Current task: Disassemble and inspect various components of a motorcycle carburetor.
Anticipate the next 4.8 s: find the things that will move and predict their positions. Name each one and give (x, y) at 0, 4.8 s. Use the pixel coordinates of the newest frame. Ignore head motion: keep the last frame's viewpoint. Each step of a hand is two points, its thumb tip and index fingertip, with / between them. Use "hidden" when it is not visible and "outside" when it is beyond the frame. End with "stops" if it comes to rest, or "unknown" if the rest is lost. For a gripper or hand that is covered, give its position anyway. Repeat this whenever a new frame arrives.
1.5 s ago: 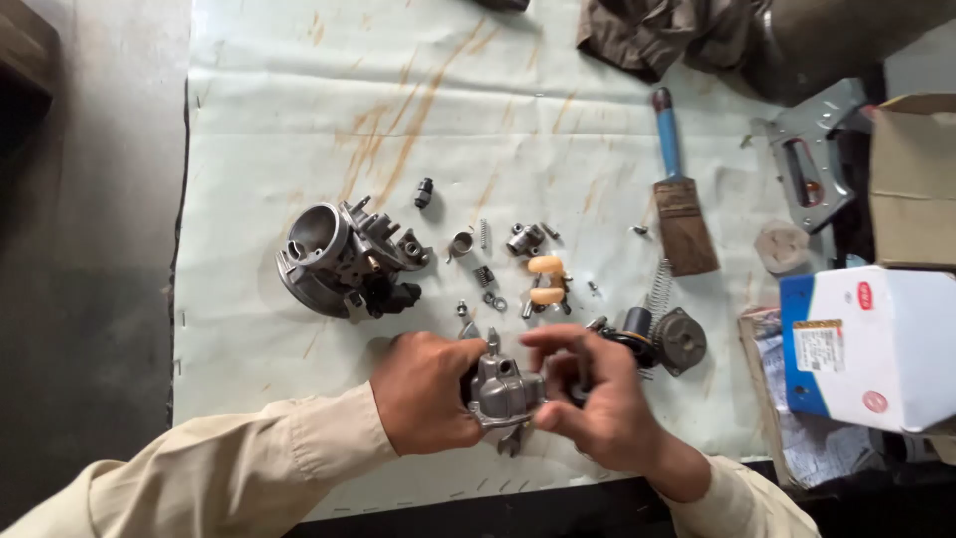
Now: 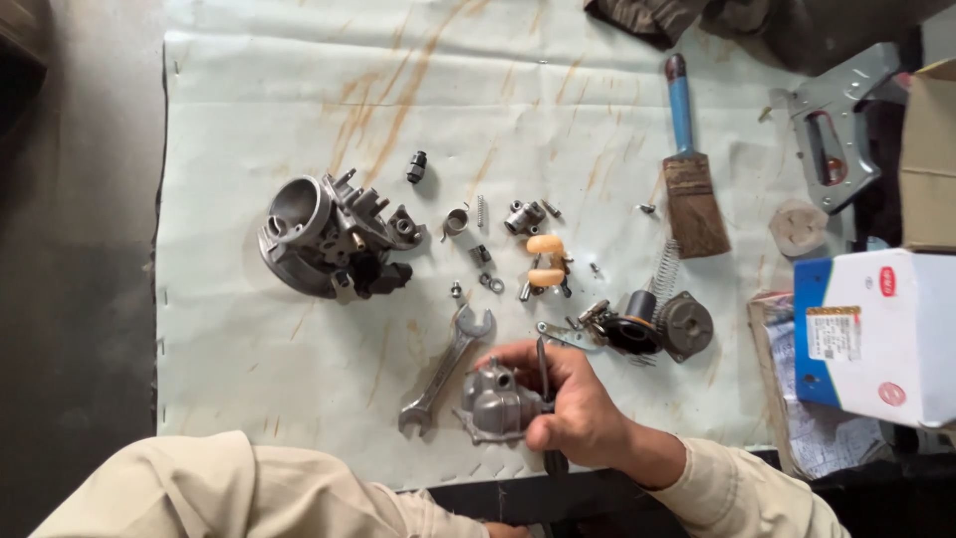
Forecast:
grey metal carburetor float bowl: (500, 403) (470, 363)
black-handled screwdriver: (548, 407) (531, 376)
right hand: (543, 434)/(484, 368) (482, 397)/(484, 324)

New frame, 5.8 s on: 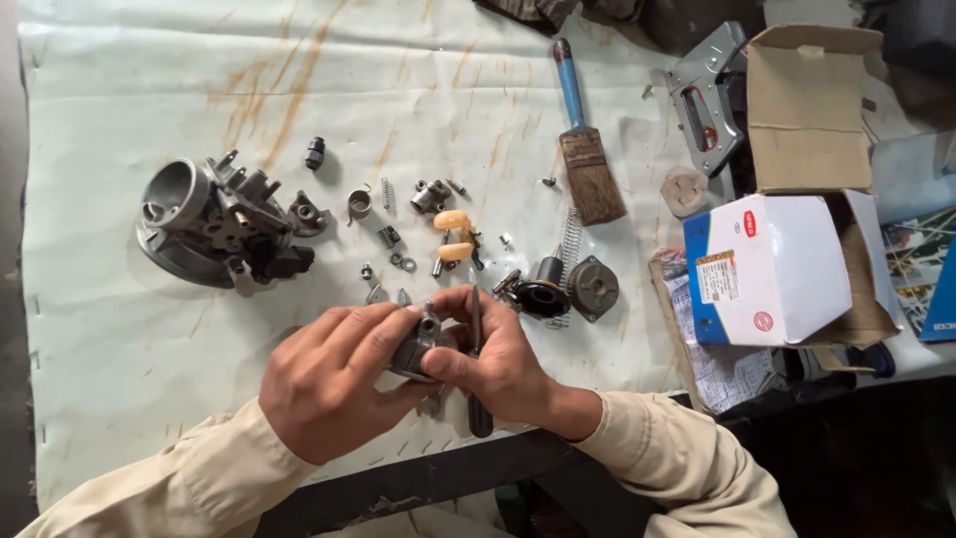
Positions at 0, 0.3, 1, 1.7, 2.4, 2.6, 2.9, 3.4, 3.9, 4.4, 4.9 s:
grey metal carburetor float bowl: (417, 347) (404, 362) (411, 348) (374, 332) (349, 365) (350, 376) stops
black-handled screwdriver: (476, 363) (472, 365) (481, 355) (447, 352) stops
thin green cleaning pin: (648, 91) (648, 91) (648, 91) (648, 91) (636, 89) (615, 129) (558, 239) (412, 352) (409, 354) (413, 351) (403, 339)
left hand: (430, 375)/(407, 308) (413, 370)/(401, 319) (445, 404)/(414, 286) (409, 366)/(370, 295) (368, 428)/(345, 328) (376, 432)/(341, 345) (376, 420)/(336, 344) (395, 408)/(334, 354) (397, 407)/(336, 354) (395, 407)/(340, 354) (397, 405)/(337, 339)
right hand: (434, 358)/(431, 311) (428, 348)/(424, 320) (433, 343)/(428, 304) (518, 247)/(523, 226) (649, 100)/(644, 95) (637, 99)/(639, 100) (577, 224)/(554, 240) (426, 351)/(431, 349) (422, 352)/(424, 350) (423, 349)/(424, 344) (415, 337)/(410, 330)

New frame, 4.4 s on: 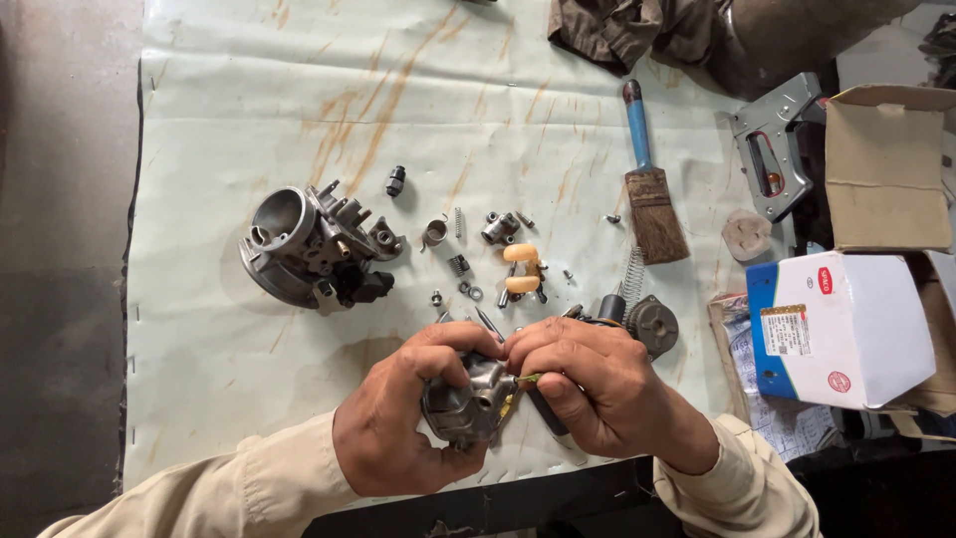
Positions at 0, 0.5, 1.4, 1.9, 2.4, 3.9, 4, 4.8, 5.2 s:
grey metal carburetor float bowl: (468, 400) (461, 400) (463, 402) (467, 395) (466, 387) (273, 363) (272, 365) (373, 457) (419, 455)
thin green cleaning pin: (527, 378) (505, 367) (486, 364) (517, 328) (501, 333) (525, 325) (525, 326) (507, 403) (488, 458)
left hand: (490, 432)/(456, 375) (490, 431)/(455, 361) (479, 423)/(458, 358) (486, 428)/(460, 354) (494, 420)/(445, 360) (327, 396)/(259, 347) (315, 382)/(248, 340) (350, 488)/(398, 410) (419, 485)/(442, 412)
right hand: (536, 377)/(528, 373) (519, 365)/(509, 358) (512, 363)/(506, 347) (536, 330)/(532, 318) (526, 333)/(522, 317) (535, 308)/(530, 290) (534, 310)/(530, 291) (520, 391)/(515, 378) (494, 465)/(494, 442)

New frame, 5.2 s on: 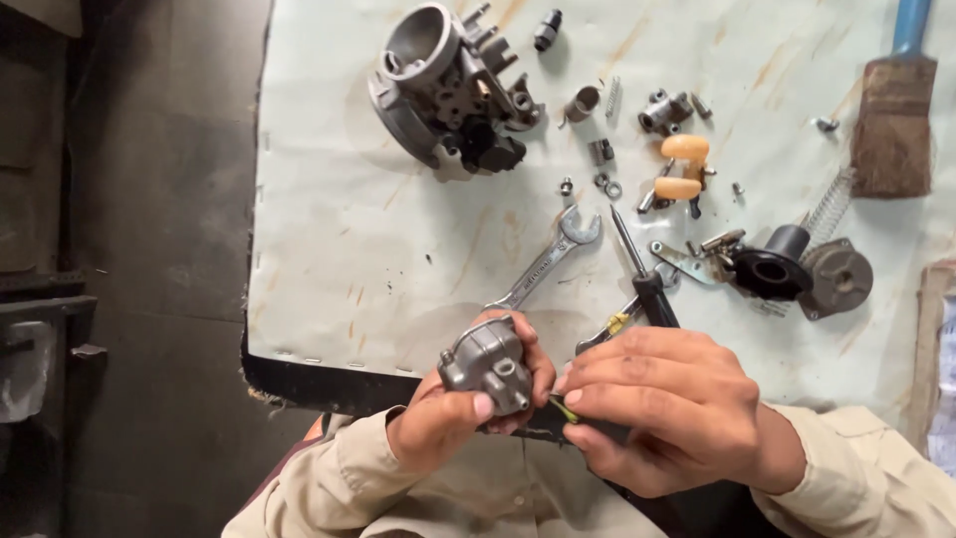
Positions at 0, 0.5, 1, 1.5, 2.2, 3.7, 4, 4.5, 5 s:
grey metal carburetor float bowl: (487, 368) (493, 365) (485, 373) (479, 394) (456, 379) (337, 306) (325, 314) (332, 356) (382, 434)
thin green cleaning pin: (563, 408) (547, 408) (539, 385) (533, 390) (550, 402) (545, 365) (547, 368) (534, 363) (532, 356)
left hand: (478, 400)/(524, 330) (487, 402)/(529, 336) (500, 412)/(501, 327) (501, 409)/(474, 336) (481, 413)/(462, 333) (373, 310)/(311, 250) (376, 308)/(312, 242) (356, 414)/(349, 293) (450, 485)/(355, 399)
right hand: (569, 410)/(577, 385) (562, 404)/(567, 387) (545, 387)/(556, 370) (539, 389)/(547, 369) (557, 394)/(565, 390) (556, 358)/(561, 357) (555, 358)/(561, 353) (542, 358)/(546, 356) (544, 360)/(541, 353)

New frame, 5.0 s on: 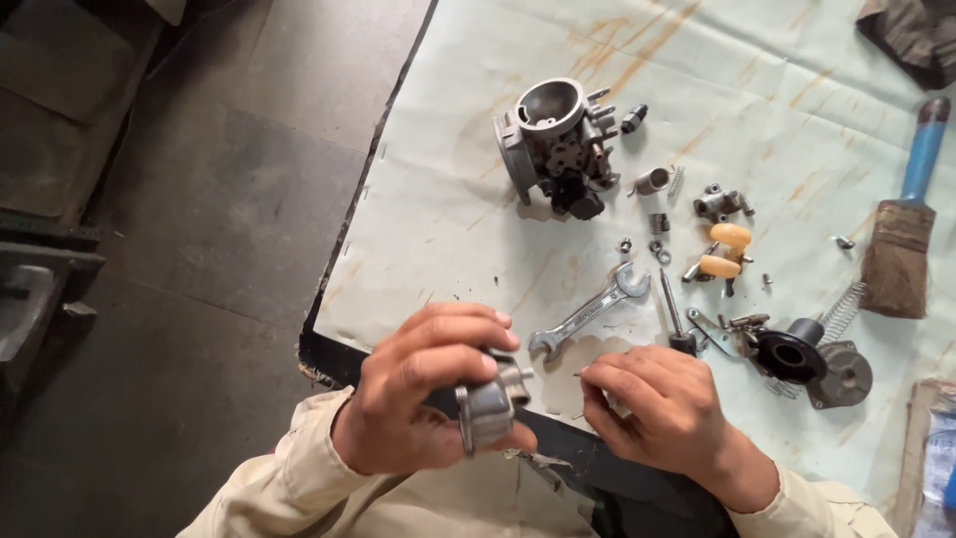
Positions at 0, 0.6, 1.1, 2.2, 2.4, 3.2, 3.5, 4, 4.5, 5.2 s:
grey metal carburetor float bowl: (490, 400) (520, 365) (534, 349) (554, 322) (539, 316) (542, 338) stops
thin green cleaning pin: (580, 375) (576, 381) hidden hidden hidden hidden hidden (751, 321) (747, 321) (736, 327)
left hand: (533, 458)/(486, 361) (575, 407)/(537, 313) (544, 372)/(536, 269) (559, 344)/(542, 276) (556, 344)/(526, 268) (565, 355)/(533, 291) (567, 359)/(533, 301) (568, 359)/(527, 295) stops
right hand: (586, 382)/(592, 371) (585, 396)/(589, 379) (581, 387)/(583, 371) (574, 408)/(568, 397) (662, 390)/(660, 379) (833, 343)/(804, 319) (812, 336)/(787, 312) (796, 333)/(772, 313) (790, 333)/(764, 313) (749, 318)/(755, 317)

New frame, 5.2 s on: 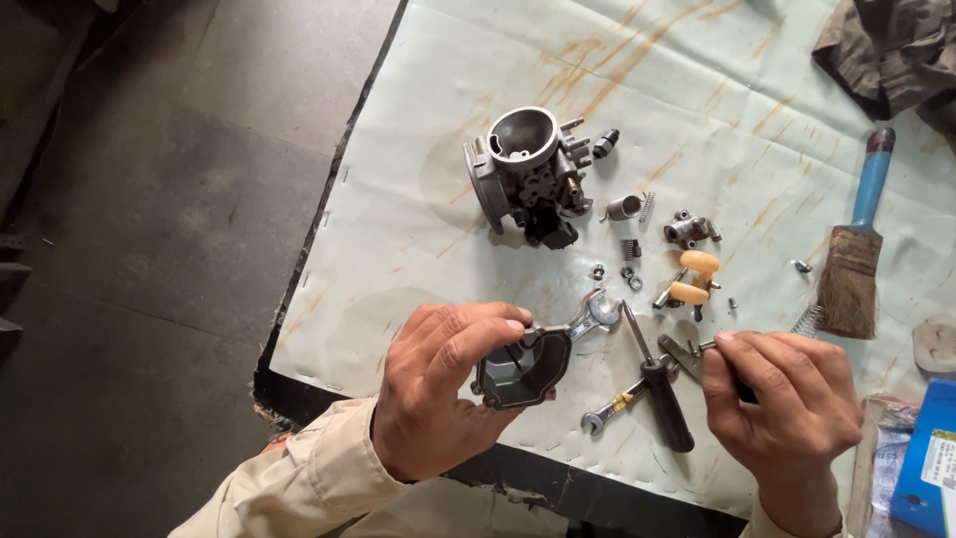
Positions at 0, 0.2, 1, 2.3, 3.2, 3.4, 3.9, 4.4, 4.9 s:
grey metal carburetor float bowl: (523, 368) (523, 369) (519, 363) (487, 310) (490, 316) stops
left hand: (550, 386)/(510, 325) (551, 388)/(511, 327) (544, 384)/(508, 324) (495, 327)/(473, 269) (500, 335)/(488, 279) (499, 333)/(487, 278) (514, 340)/(486, 278) (530, 351)/(487, 283) (525, 350)/(489, 284)
right hand: (720, 337)/(727, 336) (707, 340)/(725, 339) (706, 344)/(723, 341) (703, 352)/(718, 346) (697, 353)/(710, 347) stops

